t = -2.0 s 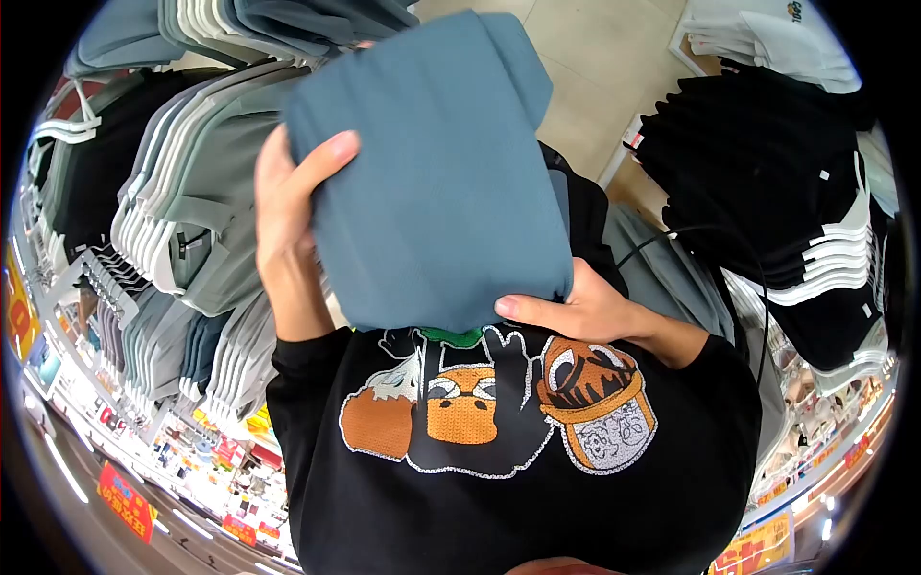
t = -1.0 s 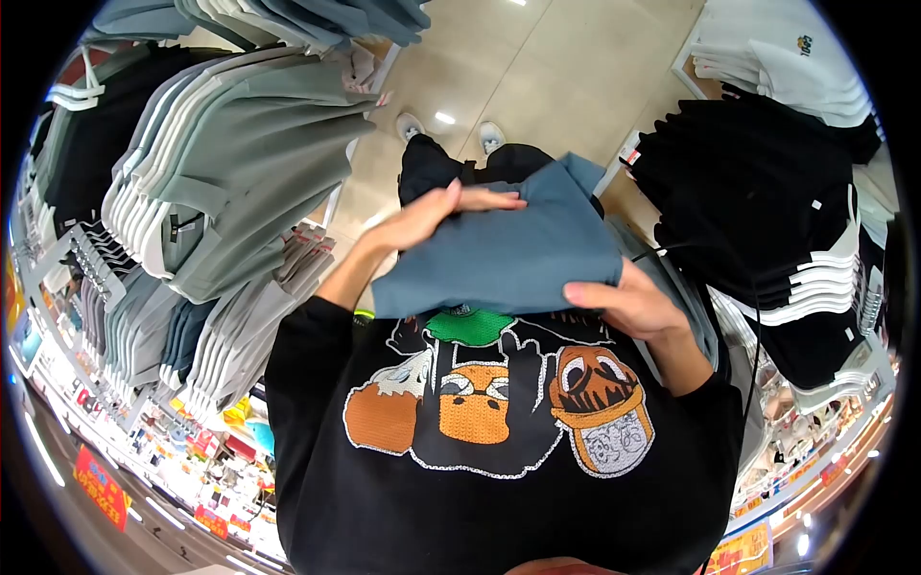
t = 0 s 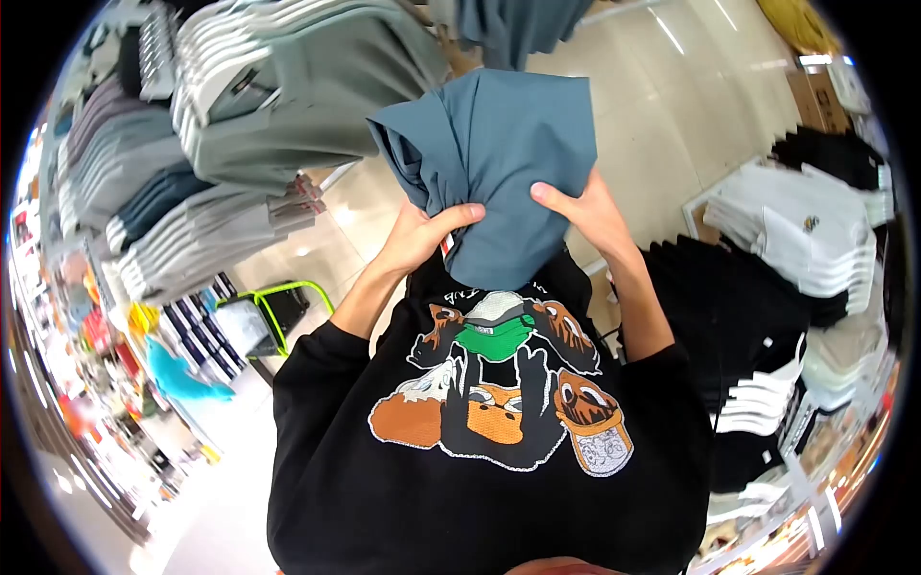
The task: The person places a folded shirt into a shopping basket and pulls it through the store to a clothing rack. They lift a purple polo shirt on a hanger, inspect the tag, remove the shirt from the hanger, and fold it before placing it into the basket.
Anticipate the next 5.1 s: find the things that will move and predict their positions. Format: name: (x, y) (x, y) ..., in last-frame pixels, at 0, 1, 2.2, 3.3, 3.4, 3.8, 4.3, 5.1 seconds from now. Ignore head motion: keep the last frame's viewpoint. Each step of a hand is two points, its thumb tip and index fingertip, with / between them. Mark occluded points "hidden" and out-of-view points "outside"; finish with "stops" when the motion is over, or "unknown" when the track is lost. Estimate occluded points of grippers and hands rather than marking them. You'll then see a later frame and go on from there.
folded blue-gray shirt: (497, 170) (324, 359) (247, 386) (252, 329) (261, 327) (261, 325) (261, 325) (278, 305)
left hand: (480, 209)/(467, 166) (322, 396)/(308, 372) (247, 401)/(252, 395) (252, 340)/(262, 343) (257, 336)/(271, 339) (267, 337)/(269, 336) (261, 336)/(261, 335) (274, 310)/(272, 309)
right hand: (530, 189)/(557, 138) (318, 348)/(329, 326) (235, 383)/(248, 372) (252, 322)/(251, 312) (262, 319)/(263, 311) (262, 334)/(262, 333) (256, 328)/(255, 328) (266, 316)/(266, 315)

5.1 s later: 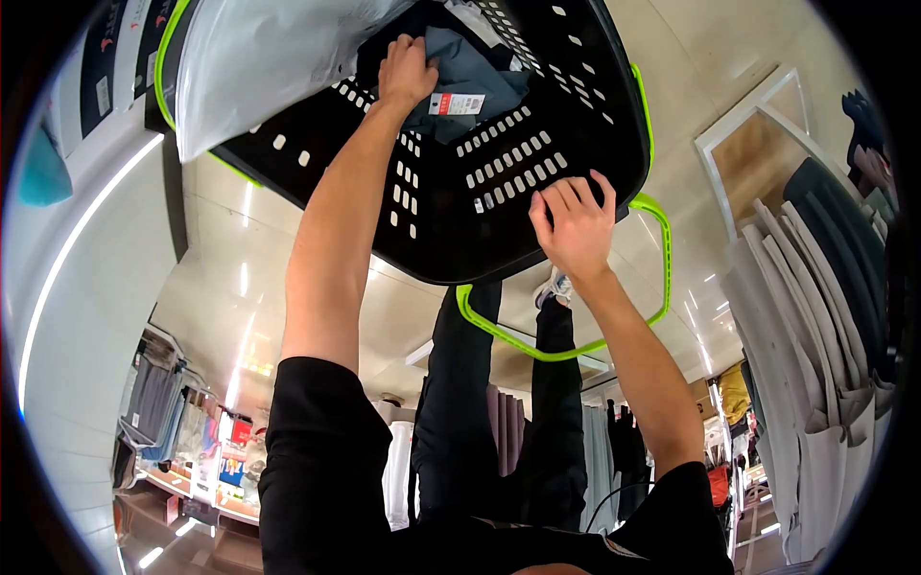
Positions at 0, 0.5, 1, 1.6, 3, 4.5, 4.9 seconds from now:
folded blue-gray shirt: (468, 83) (462, 84) (463, 74) (445, 88) stops
black shopping basket with green handle: (446, 122) (446, 122) (446, 122) (446, 122) (511, 324) (654, 436) (664, 417)
left hand: (432, 65)/(422, 50) (432, 58)/(422, 42) (440, 108)/(446, 90) (500, 241)/(498, 232) (577, 477)/(568, 479) (648, 493)/(635, 489) (614, 504)/(600, 502)
right hand: (542, 195)/(549, 201) (512, 251)/(537, 213) (496, 249)/(522, 220) (576, 339)/(579, 329) (632, 439)/(638, 435) (678, 498)/(692, 474) (646, 503)/(660, 477)

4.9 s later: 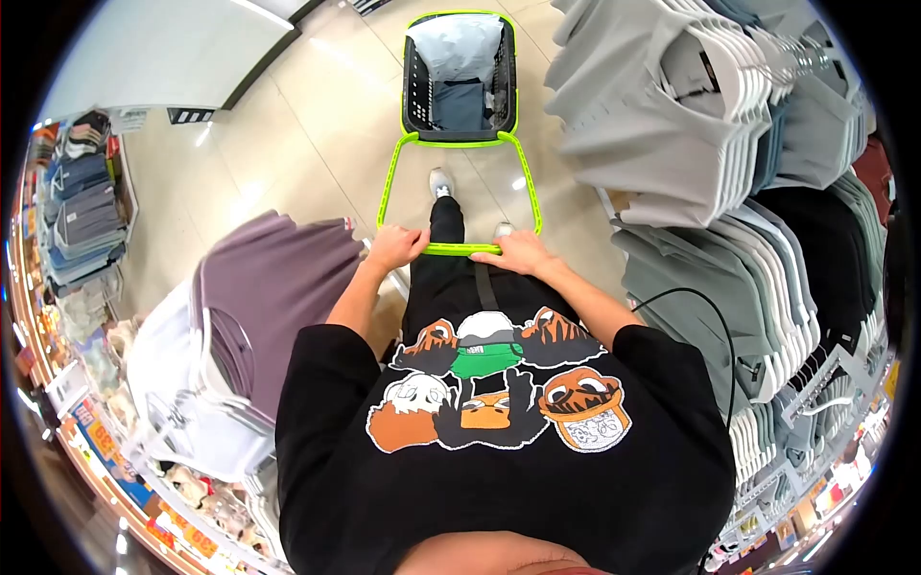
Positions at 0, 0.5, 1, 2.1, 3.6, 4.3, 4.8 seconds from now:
black shopping basket with green handle: (459, 79) (440, 21) outside outside outside (722, 14) (748, 60)
left hand: (429, 234)/(413, 245) (345, 122)/(337, 114) (350, 6)/(338, 10) outside outside outside outside
right hand: (475, 261)/(498, 253) (378, 153)/(411, 166) (349, 27)/(369, 53) outside outside outside outside

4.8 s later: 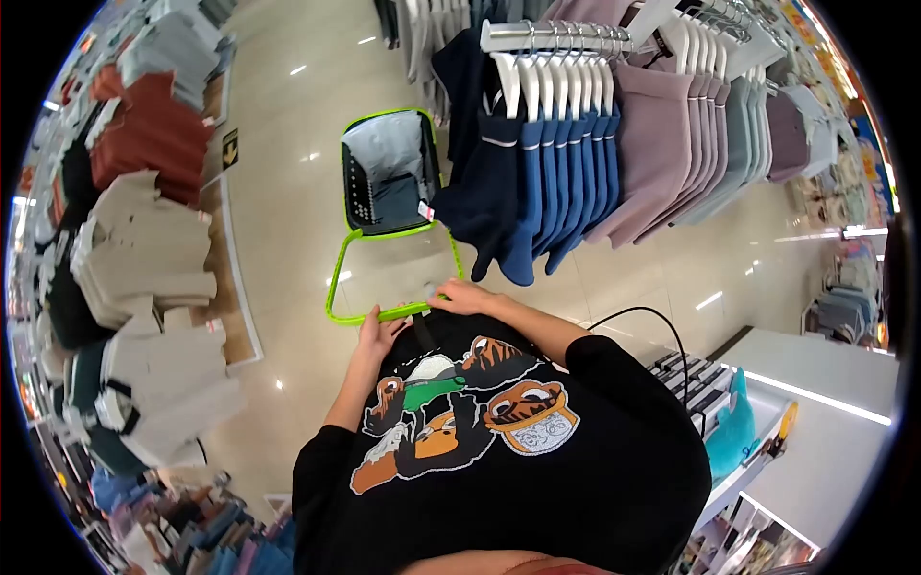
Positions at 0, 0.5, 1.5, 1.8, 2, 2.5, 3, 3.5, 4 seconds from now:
black shopping basket with green handle: (390, 172) (372, 127) (364, 96) (365, 105) (364, 100) (372, 90) (442, 50) stops
left hand: (375, 304)/(395, 305) (348, 232)/(373, 238) (346, 162)/(367, 167) (360, 175)/(381, 181) (360, 175)/(380, 183) (364, 182)/(378, 187) (474, 46)/(479, 57) (592, 45)/(607, 46) (602, 65)/(635, 61)
right hand: (429, 305)/(438, 302) (386, 222)/(404, 216) (368, 147)/(391, 153) (386, 168)/(402, 176) (387, 173)/(404, 179) (431, 163)/(430, 163) (623, 126)/(617, 120) (642, 101)/(649, 96) (644, 96)/(651, 109)

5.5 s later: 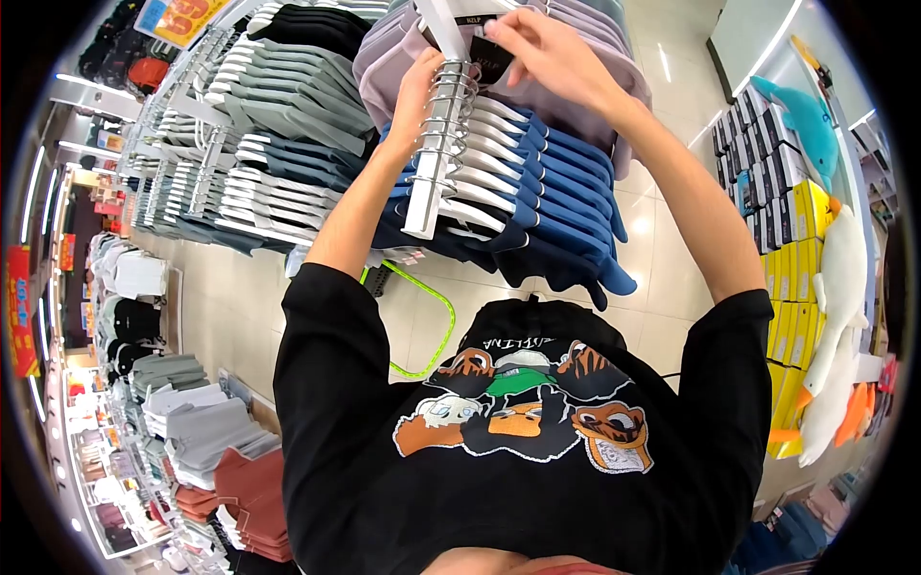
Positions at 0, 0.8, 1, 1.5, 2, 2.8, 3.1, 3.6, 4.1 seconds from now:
black HZLP clothing tag: (491, 57) (514, 51) (512, 69) (516, 84) (520, 50) hidden hidden hidden hidden
left hand: (463, 83)/(472, 64) (387, 60)/(392, 44) (480, 92)/(469, 60) (502, 109)/(494, 95) (415, 79)/(427, 53) (450, 119)/(469, 84) (440, 117)/(460, 81) (452, 135)/(461, 91) (327, 171)/(338, 153)
right hand: (498, 32)/(500, 38) (522, 21)/(522, 12) (523, 36)/(517, 26) (528, 56)/(514, 52) (527, 45)/(527, 41) (483, 48)/(479, 25) (518, 104)/(508, 89) (495, 80)/(485, 72) (595, 93)/(594, 77)

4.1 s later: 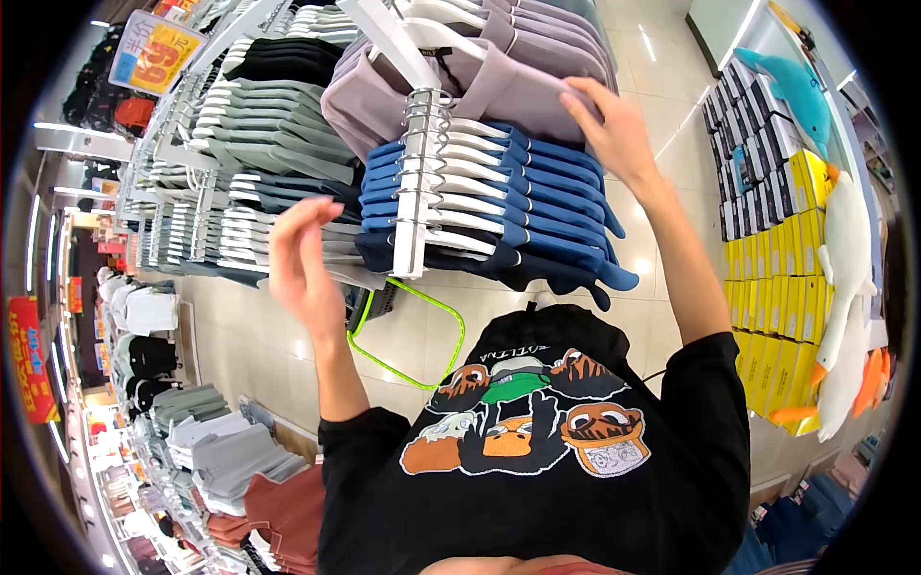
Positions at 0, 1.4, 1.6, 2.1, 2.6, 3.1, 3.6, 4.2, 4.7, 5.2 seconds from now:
purple polo shirt on white hanger: hidden (555, 60) (559, 51) (547, 37) (609, 65) (708, 191) (711, 384) (633, 433) (556, 419) (501, 366)
left hand: (311, 225)/(318, 206) (558, 143)/(573, 94) (573, 132)/(588, 92) (588, 109)/(595, 92) (589, 143)/(600, 119) (623, 203)/(637, 178) (615, 312)/(625, 271) (525, 407)/(513, 402) (462, 428)/(453, 431) (406, 344)/(401, 338)
right hand: (571, 101)/(569, 84) (575, 14)/(556, 19) (576, 15)/(566, 4) (522, 61)/(539, 58) (623, 46)/(624, 59) (755, 195)/(762, 207) (755, 375)/(765, 369) (741, 379)/(733, 363) (638, 390)/(637, 385) (584, 352)/(588, 337)

